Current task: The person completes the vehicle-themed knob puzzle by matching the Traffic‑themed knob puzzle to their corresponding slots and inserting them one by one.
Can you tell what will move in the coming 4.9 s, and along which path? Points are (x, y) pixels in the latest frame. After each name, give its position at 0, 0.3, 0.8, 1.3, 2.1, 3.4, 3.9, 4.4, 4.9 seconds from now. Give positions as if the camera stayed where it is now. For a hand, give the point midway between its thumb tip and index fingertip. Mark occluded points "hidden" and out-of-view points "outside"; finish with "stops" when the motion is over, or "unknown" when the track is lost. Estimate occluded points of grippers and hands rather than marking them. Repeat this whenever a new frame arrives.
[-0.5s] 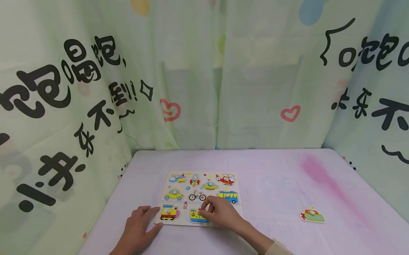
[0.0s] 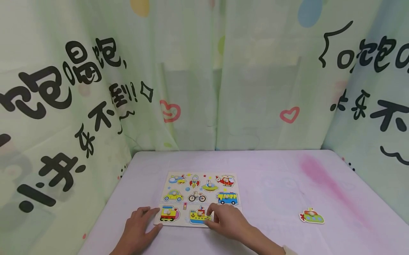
right hand: (211, 218) (215, 219) (226, 219) (242, 214) (265, 210) (294, 204) (307, 205) (309, 208) (311, 210)

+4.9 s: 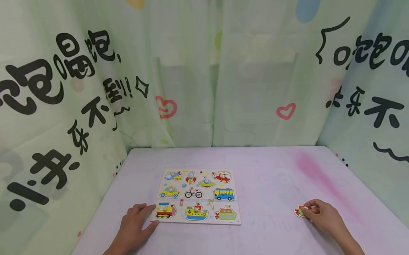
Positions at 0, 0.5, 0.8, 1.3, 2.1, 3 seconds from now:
green submarine puzzle piece: (306, 210) (301, 210) (294, 211) (282, 217) (262, 220) (236, 220)
right hand: (306, 205) (302, 205) (295, 206) (282, 211) (263, 215) (239, 216)

